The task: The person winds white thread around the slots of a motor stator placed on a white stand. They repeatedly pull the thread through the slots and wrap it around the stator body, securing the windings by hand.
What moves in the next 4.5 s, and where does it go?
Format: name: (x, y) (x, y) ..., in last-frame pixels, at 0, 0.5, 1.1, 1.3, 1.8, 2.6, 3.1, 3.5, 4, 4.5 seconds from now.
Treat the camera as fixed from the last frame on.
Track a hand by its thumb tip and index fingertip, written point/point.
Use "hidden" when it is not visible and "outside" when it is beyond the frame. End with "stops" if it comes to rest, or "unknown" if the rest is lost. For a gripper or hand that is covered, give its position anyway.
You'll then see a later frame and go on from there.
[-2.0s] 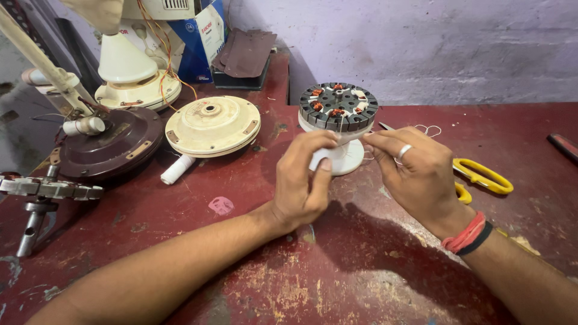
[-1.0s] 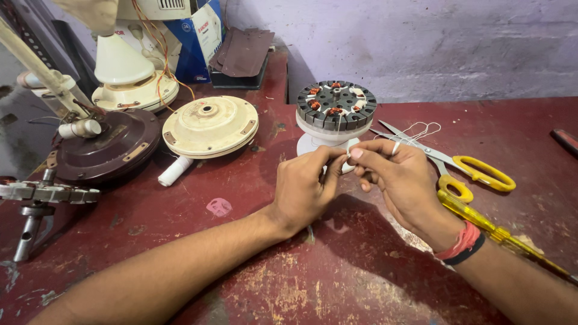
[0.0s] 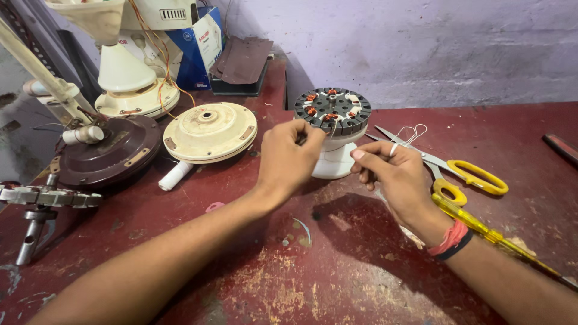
white thread: (348, 149) (361, 164) (359, 166) (370, 158) (358, 163) (357, 167) (349, 171) (353, 174) (350, 169) (355, 171)
left hand: (317, 130)/(314, 142) (330, 137)/(329, 144) (345, 159)/(343, 166) (338, 159)/(336, 170) (335, 160)/(334, 169) (346, 165)/(348, 170) (344, 163)/(345, 167) (346, 178)/(346, 176) (346, 169)/(345, 169) (340, 173)/(340, 170)
right hand: (360, 156)/(356, 156) (367, 149)/(361, 141) (370, 147)/(366, 147) (400, 122)/(398, 124) (362, 152)/(363, 142) (366, 163)/(364, 154) (353, 169)/(354, 160) (360, 170)/(358, 180) (358, 176)/(357, 164) (369, 165)/(365, 154)

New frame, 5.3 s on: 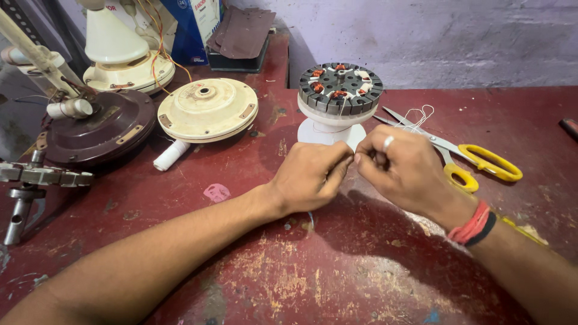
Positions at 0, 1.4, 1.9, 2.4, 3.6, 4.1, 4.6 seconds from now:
white thread: (354, 157) (353, 153) (365, 148) (350, 150) (360, 154) (377, 140) (355, 154)
right hand: (360, 159)/(367, 155) (363, 161)/(358, 149) (380, 148)/(380, 143) (361, 148)/(355, 146) (376, 138)/(371, 140) (426, 102)/(426, 105) (365, 138)/(364, 134)

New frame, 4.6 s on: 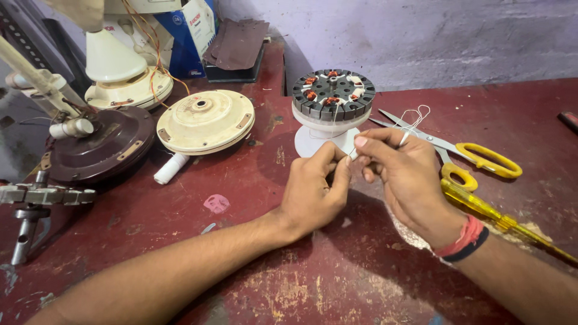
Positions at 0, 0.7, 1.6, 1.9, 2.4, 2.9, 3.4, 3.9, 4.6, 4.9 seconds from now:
white thread: (354, 158) (347, 158) (352, 151) (360, 144) (358, 147) (356, 150) (356, 150) (367, 152) (377, 144) (377, 145)
left hand: (349, 160)/(344, 165) (344, 158)/(340, 169) (347, 156)/(347, 157) (353, 160)/(352, 144) (355, 166)/(354, 149) (354, 165)/(353, 152) (351, 161)/(351, 152) (350, 161)/(352, 154) (331, 140)/(310, 115) (327, 135)/(318, 111)
right hand: (363, 141)/(362, 138) (355, 149)/(352, 149) (358, 146)/(352, 137) (367, 107)/(370, 102) (363, 79)/(364, 87) (355, 81)/(357, 88) (351, 90)/(353, 94) (362, 96)/(354, 87) (356, 99)/(342, 94) (356, 99)/(342, 94)

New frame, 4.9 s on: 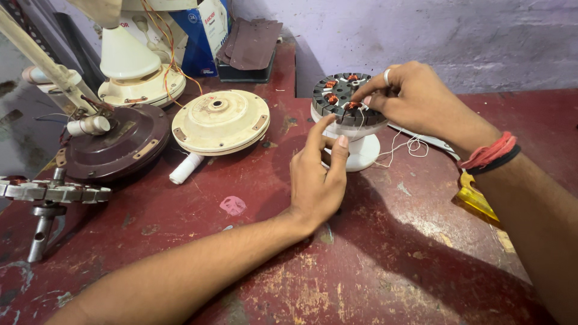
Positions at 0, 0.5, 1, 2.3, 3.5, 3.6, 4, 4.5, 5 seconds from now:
white thread: (391, 150) (391, 150) (392, 151) (384, 153) (383, 124) (381, 126) (371, 110) (414, 187) (390, 202)
left hand: (343, 139)/(333, 114) (353, 142)/(353, 118) (356, 147)/(357, 122) (352, 157)/(360, 143) (352, 151)/(349, 156) (345, 146)/(339, 155) (348, 152)/(340, 168) (447, 317)/(469, 276) outside
right hand: (370, 103)/(356, 97) (368, 98)/(363, 91) (369, 98)/(361, 94) (369, 74)/(372, 73) (460, 139)/(456, 137) (470, 134)/(466, 133) (493, 151)/(496, 144) (395, 180)/(394, 178) (373, 214)/(378, 198)

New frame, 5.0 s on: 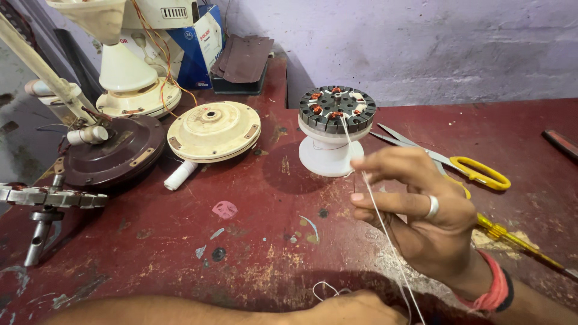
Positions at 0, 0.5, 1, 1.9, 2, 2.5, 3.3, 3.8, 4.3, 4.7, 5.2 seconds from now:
white thread: (375, 206) (376, 179) (355, 180) (401, 184) (393, 184) (368, 182) (279, 197) (319, 238) (321, 233) (323, 220) (320, 203)
left hand: outside (350, 191)/(366, 199) (347, 155)/(357, 171) (401, 249)/(383, 257) (397, 247)/(380, 254) (384, 238)/(374, 243) (332, 155)/(321, 183) (309, 215)/(266, 216) (332, 156)/(330, 160) (261, 269)/(293, 292) (312, 139)/(283, 158)
right hand: (355, 215)/(358, 199) (390, 175)/(403, 166) (355, 206)/(363, 197) (404, 144)/(381, 154) (417, 140)/(390, 155) (361, 147)/(365, 143) (364, 164)/(358, 168) (338, 186)/(330, 182) (336, 193)/(329, 184) (333, 218)/(329, 185) (320, 287)/(334, 294)

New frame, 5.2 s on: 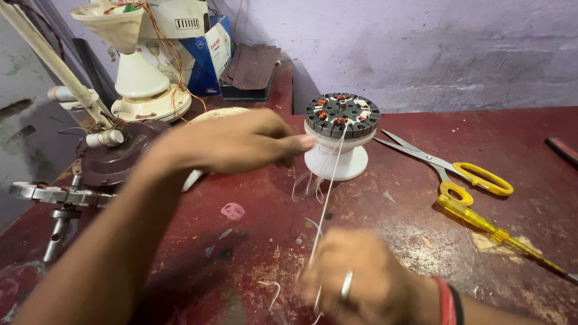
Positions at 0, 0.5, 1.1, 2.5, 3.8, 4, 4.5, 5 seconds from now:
white thread: (325, 206) (304, 216) (284, 212) (311, 193) (383, 148) (361, 154) (347, 223) (303, 253)
left hand: (317, 143)/(289, 162) (293, 162)/(306, 174) (296, 179)/(308, 189) (324, 166)/(295, 163) (341, 196)/(358, 198) (327, 252)/(346, 258) outside (313, 168)/(275, 189)
right hand: (325, 288)/(339, 296) (352, 210)/(351, 199) (344, 149)/(343, 157) (346, 245)/(332, 226) (467, 162)/(443, 184) (405, 165)/(400, 187) (348, 186)/(354, 144) (323, 239)/(336, 244)

